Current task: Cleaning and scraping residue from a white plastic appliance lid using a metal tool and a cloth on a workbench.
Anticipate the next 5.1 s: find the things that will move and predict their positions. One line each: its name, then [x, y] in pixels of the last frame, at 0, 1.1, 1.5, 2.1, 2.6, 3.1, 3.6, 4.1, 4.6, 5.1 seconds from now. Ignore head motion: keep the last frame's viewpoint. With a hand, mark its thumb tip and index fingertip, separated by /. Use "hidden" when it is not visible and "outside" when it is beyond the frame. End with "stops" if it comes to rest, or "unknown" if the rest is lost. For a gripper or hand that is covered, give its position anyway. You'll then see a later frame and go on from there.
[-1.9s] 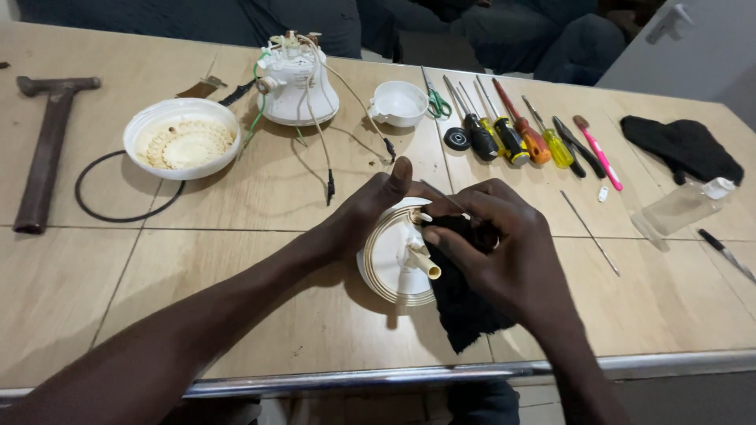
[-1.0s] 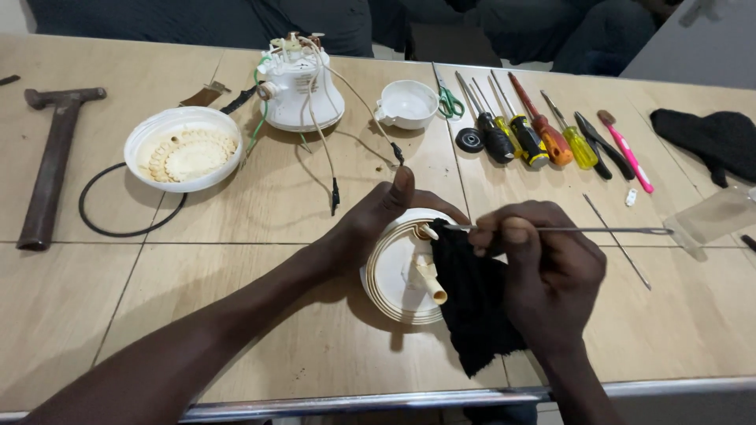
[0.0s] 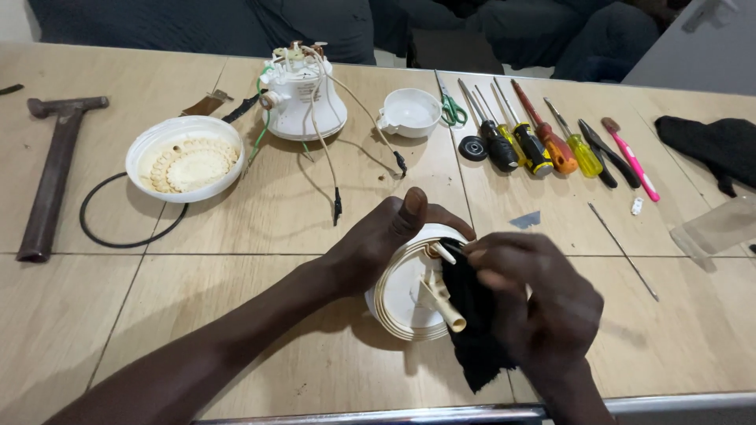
white plastic lid with grooved rim and spout: [417, 283] [410, 281] [410, 277] [406, 282] [409, 289] [409, 294] [422, 238] [415, 243] [408, 246] [409, 241]
thin metal rod: [555, 295] [545, 276] [530, 245] [567, 272] [543, 305] [529, 326] [526, 218] [530, 215] [520, 254] [539, 249]
left hand: [417, 196]/[473, 245] [415, 174]/[462, 247] [408, 166]/[461, 242] [415, 184]/[469, 246] [424, 190]/[470, 255] [424, 183]/[461, 256] [447, 198]/[455, 201] [432, 197]/[454, 196] [428, 198]/[443, 205] [423, 194]/[450, 188]
right hand: [495, 263]/[483, 265] [473, 250]/[470, 251] [468, 254]/[466, 254] [486, 251]/[503, 260] [480, 260]/[473, 273] [458, 276]/[454, 278] [475, 213]/[489, 220] [481, 214]/[488, 219] [467, 232]/[484, 235] [472, 239]/[492, 239]

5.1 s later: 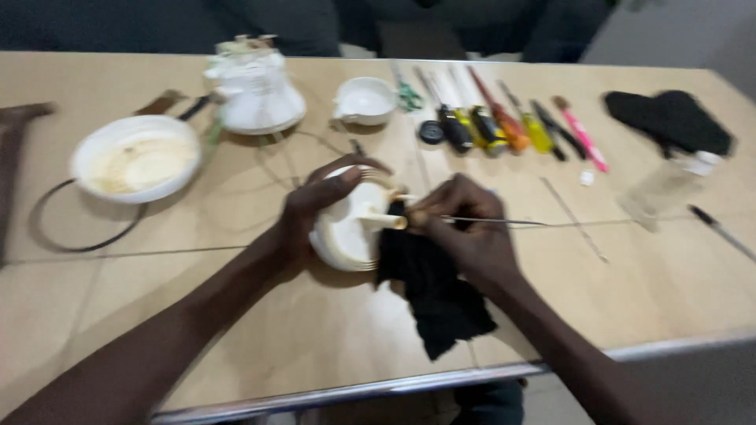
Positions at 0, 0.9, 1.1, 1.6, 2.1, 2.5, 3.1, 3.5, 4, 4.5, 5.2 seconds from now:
white plastic lid with grooved rim and spout: [354, 220] [362, 210] [366, 213] [369, 216] [381, 221] [378, 231] [357, 227] [348, 219] [342, 207] [343, 211] [346, 205]
black cleaning cloth: [432, 288] [426, 287] [428, 288] [426, 288] [437, 294] [437, 295] [424, 269] [416, 268] [410, 261] stops
thin metal rod: [482, 220] [461, 234] [460, 243] [462, 244] [464, 255] [474, 252] [449, 214] [444, 211] [422, 217] [418, 210] [419, 210]
left hand: [360, 172]/[392, 167] [363, 173]/[399, 161] [368, 171]/[399, 159] [376, 174]/[403, 166] [392, 186]/[420, 175] [381, 192]/[406, 176] [354, 185]/[387, 184] [347, 177]/[362, 188] [341, 173]/[335, 175] [341, 172]/[349, 166] [340, 168]/[313, 181]
right hand: [420, 215]/[440, 214] [410, 202]/[419, 211] [409, 218]/[425, 223] [413, 204]/[426, 217] [417, 221]/[430, 224] [420, 217]/[426, 220] [438, 199]/[470, 220] [481, 192]/[439, 199] [434, 218]/[420, 204] [424, 215]/[415, 209] [421, 216]/[421, 213]

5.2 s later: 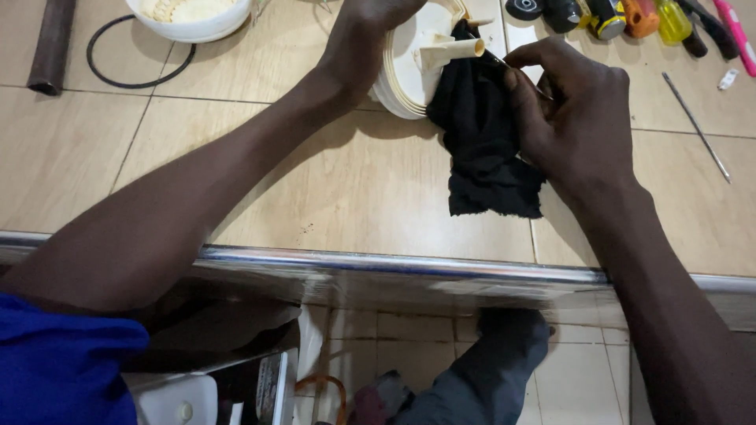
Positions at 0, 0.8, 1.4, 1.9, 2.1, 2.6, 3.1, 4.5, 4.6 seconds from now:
white plastic lid with grooved rim and spout: [418, 56] [416, 58] [413, 60] [420, 48] [424, 49] [455, 39] [473, 40] [427, 53] [419, 62]
black cleaning cloth: [482, 130] [482, 129] [482, 130] [484, 129] [487, 131] [503, 133] [501, 138] [502, 127] [494, 135]
thin metal rod: [508, 67] [510, 68] [512, 70] [489, 57] [496, 58] [518, 56] [525, 49] [604, 14] [586, 37]
left hand: [418, 1]/[384, 14] [410, 13]/[374, 10] [404, 14]/[378, 15] outside outside outside [497, 19]/outside outside outside
right hand: [510, 75]/[509, 73] [513, 76]/[511, 80] [509, 76]/[512, 80] [537, 84]/[498, 53] [522, 68]/[496, 58] [536, 57]/[504, 51] [543, 54]/[506, 35] [566, 52]/[578, 46] [555, 71]/[566, 55]

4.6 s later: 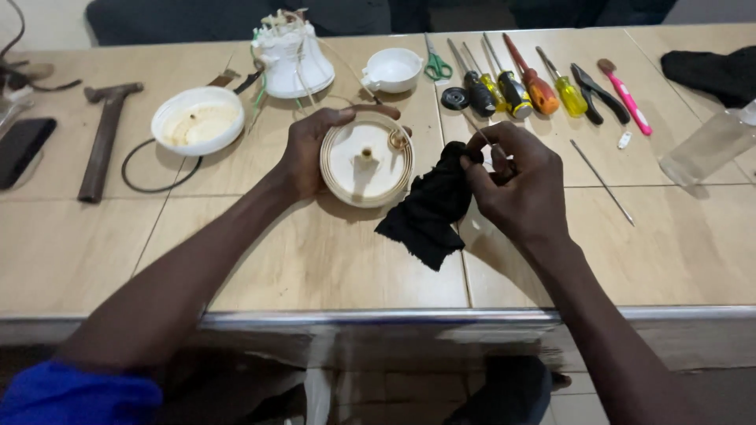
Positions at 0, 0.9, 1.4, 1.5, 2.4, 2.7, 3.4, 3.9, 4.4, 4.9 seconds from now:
white plastic lid with grooved rim and spout: [366, 159] [390, 165] [392, 169] [391, 169] [386, 165] [385, 165] [384, 163] [383, 178] [386, 186] [393, 185]
black cleaning cloth: [430, 208] [445, 214] [440, 214] [433, 214] [426, 208] [428, 205] [419, 201] [425, 215] [426, 218] [436, 232]
thin metal rod: [482, 135] [485, 133] [485, 148] [451, 154] [438, 200] [434, 200] [432, 167] [429, 163] [433, 197] [445, 190]
left hand: [351, 110]/[396, 106] [408, 173]/[371, 110] [400, 167]/[401, 119] [397, 171]/[400, 118] [398, 172]/[392, 115] [390, 172]/[386, 118] [392, 166]/[393, 113] [389, 184]/[406, 133] [393, 191]/[406, 142] [400, 190]/[407, 142]
right hand: [467, 158]/[470, 148] [503, 149]/[495, 153] [469, 168]/[476, 161] [455, 171]/[454, 173] [449, 220]/[445, 211] [443, 222]/[437, 210] [441, 186]/[435, 171] [449, 190]/[433, 164] [439, 262]/[435, 199] [486, 180]/[445, 181]

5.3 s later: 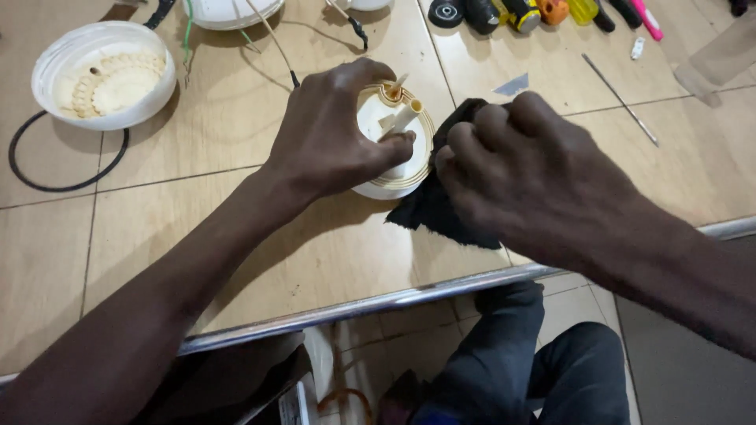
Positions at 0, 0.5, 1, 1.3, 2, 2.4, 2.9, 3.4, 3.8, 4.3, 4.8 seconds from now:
white plastic lid with grooved rim and spout: [392, 139] [395, 124] [387, 114] [380, 102] [377, 85] [382, 70] [380, 88] [378, 97] [345, 80] [347, 86] [355, 85]
black cleaning cloth: [435, 198] [441, 190] [451, 149] [456, 141] [419, 146] [407, 166] [436, 155] [435, 146] [450, 128] [452, 94] [453, 121]
thin metal rod: [441, 156] [417, 178] [418, 170] [413, 159] [385, 159] [409, 131] hidden hidden hidden [416, 99] [460, 130]
left hand: [408, 141]/[393, 76] [428, 142]/[402, 59] [399, 55]/[400, 111] [368, 72]/[374, 81] [358, 57]/[379, 89] [375, 71]/[389, 79] [346, 69]/[390, 76] [396, 124]/[352, 46] [296, 46]/[319, 32] [301, 31]/[339, 33] [312, 16]/[342, 21]
right hand: [481, 146]/[470, 151] [460, 192]/[427, 168] [438, 198]/[423, 172] [423, 202]/[417, 157] [386, 164]/[366, 157] [422, 143]/[402, 125] [399, 215]/[367, 131] [427, 204]/[381, 152] [489, 135]/[480, 59] [416, 116]/[415, 92] [452, 133]/[462, 122]

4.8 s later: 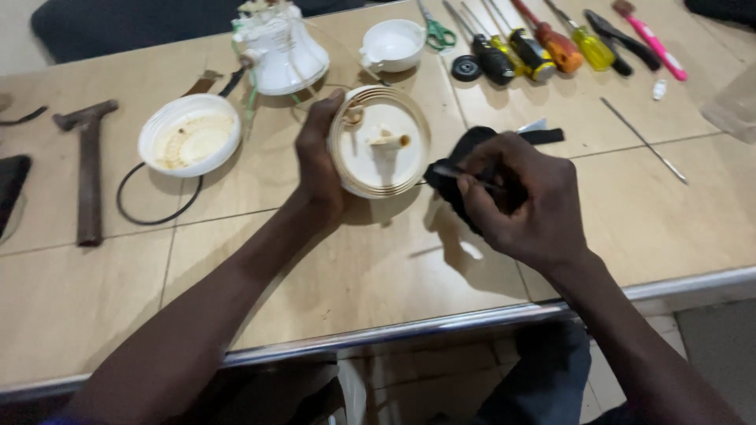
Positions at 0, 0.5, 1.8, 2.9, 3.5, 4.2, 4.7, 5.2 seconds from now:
white plastic lid with grooved rim and spout: [380, 142] [388, 139] [402, 112] [388, 117] [387, 125] [390, 118] [397, 115] [400, 116]
black cleaning cloth: [461, 171] [454, 184] [401, 193] [392, 189] [382, 193] [379, 179] [392, 188] [403, 186]
thin metal rod: [468, 178] [391, 192] [416, 144] [397, 169] [398, 189] [403, 166] [433, 152] [414, 171]
left hand: [345, 92]/[370, 93] [361, 100]/[398, 105] [415, 128]/[422, 110] [372, 126]/[393, 96] [344, 91]/[399, 93] [358, 99]/[404, 109] [415, 147]/[435, 118] [390, 151]/[407, 120]
right hand: [461, 181]/[470, 172] [378, 180]/[376, 182] [408, 156]/[403, 142] [413, 186]/[395, 161] [401, 193]/[393, 174] [383, 164]/[388, 161] [410, 154]/[414, 164] [430, 183]/[418, 157]

